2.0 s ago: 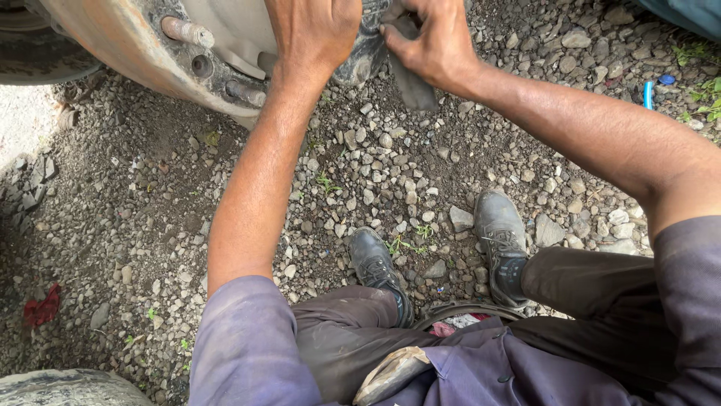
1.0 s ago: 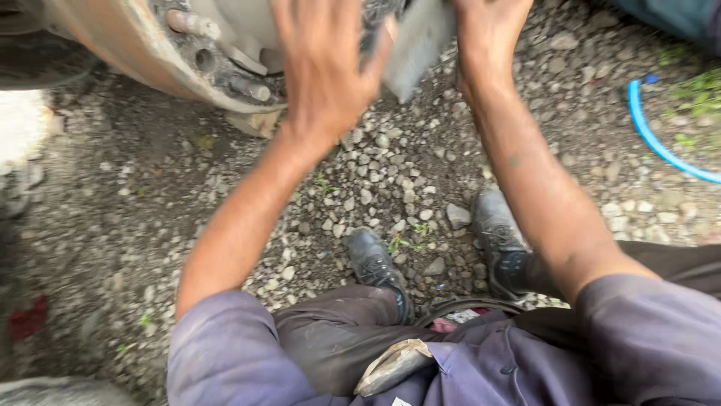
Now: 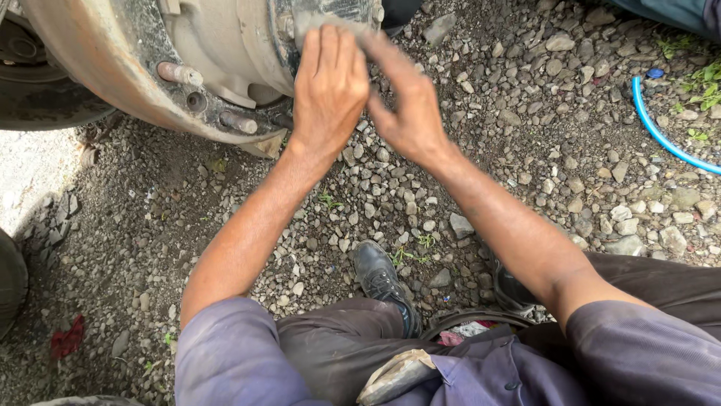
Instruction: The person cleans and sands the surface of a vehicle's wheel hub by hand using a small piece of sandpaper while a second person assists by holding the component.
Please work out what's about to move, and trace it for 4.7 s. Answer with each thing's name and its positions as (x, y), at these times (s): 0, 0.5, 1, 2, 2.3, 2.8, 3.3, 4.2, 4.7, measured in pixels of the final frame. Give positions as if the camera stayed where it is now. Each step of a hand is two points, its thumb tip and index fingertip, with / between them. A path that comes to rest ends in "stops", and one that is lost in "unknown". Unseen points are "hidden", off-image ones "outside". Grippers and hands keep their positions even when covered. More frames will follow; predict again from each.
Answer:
small grey piece of sandpaper: (332, 28) outside (342, 19) outside outside (331, 8) (345, 7) hidden hidden
left hand: (344, 60)/(345, 36) (352, 41)/(353, 7) (350, 55)/(351, 26) (358, 19)/(353, 7) (354, 19)/outside (362, 48)/(351, 20) (363, 48)/(356, 25) unknown
right hand: (375, 89)/(371, 34) (373, 93)/(375, 15) (359, 110)/(365, 35) (361, 91)/(368, 13) (354, 62)/outside (355, 58)/(360, 1) (359, 45)/(363, 1) (356, 24)/outside (352, 16)/outside

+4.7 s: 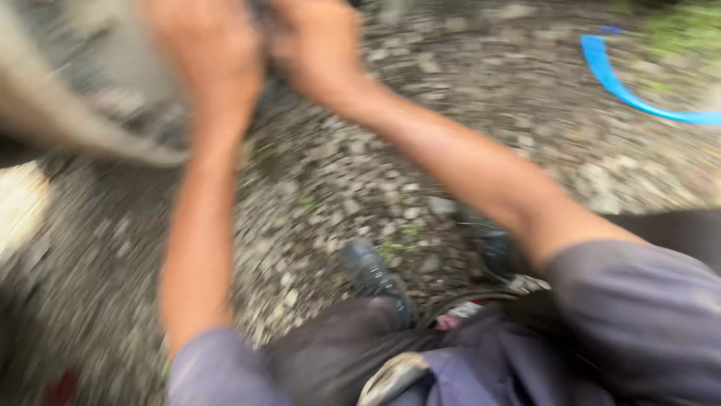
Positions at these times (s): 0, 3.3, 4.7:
left hand: (225, 2)/outside (251, 36)/(229, 17) (273, 52)/(269, 31)
right hand: (263, 25)/(257, 0) (263, 80)/(252, 18) (296, 68)/(280, 18)

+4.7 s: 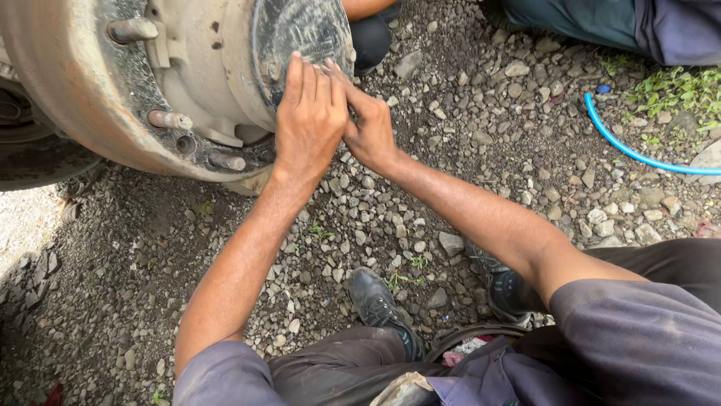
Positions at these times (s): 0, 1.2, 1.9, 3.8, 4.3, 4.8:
small grey piece of sandpaper: (315, 65) (296, 54) hidden hidden hidden hidden
left hand: (321, 90)/(322, 73) (301, 84)/(297, 60) (305, 87)/(301, 71) unknown
right hand: (338, 104)/(333, 64) (316, 98)/(312, 61) (324, 95)/(317, 58) unknown

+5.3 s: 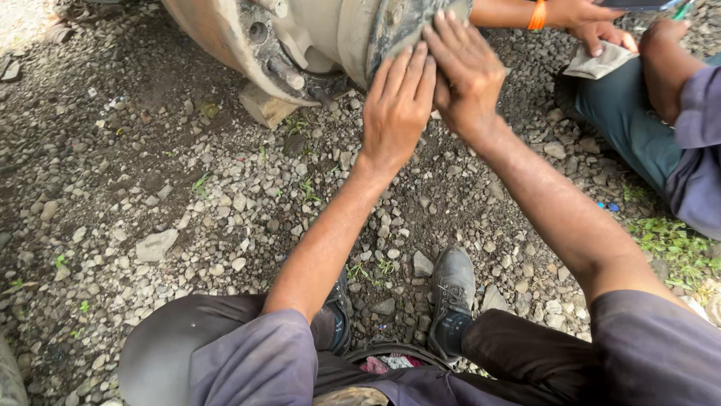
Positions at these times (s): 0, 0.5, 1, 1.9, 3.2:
small grey piece of sandpaper: (415, 43) (405, 35) (396, 22) (416, 60) (400, 28)
left hand: (424, 74)/(428, 52) (411, 73)/(411, 57) (406, 50)/(407, 38) (421, 91)/(420, 74) (392, 66)/(363, 22)
right hand: (437, 46)/(427, 21) (428, 52)/(409, 32) (426, 47)/(410, 23) (432, 64)/(417, 55) (407, 52)/(398, 14)

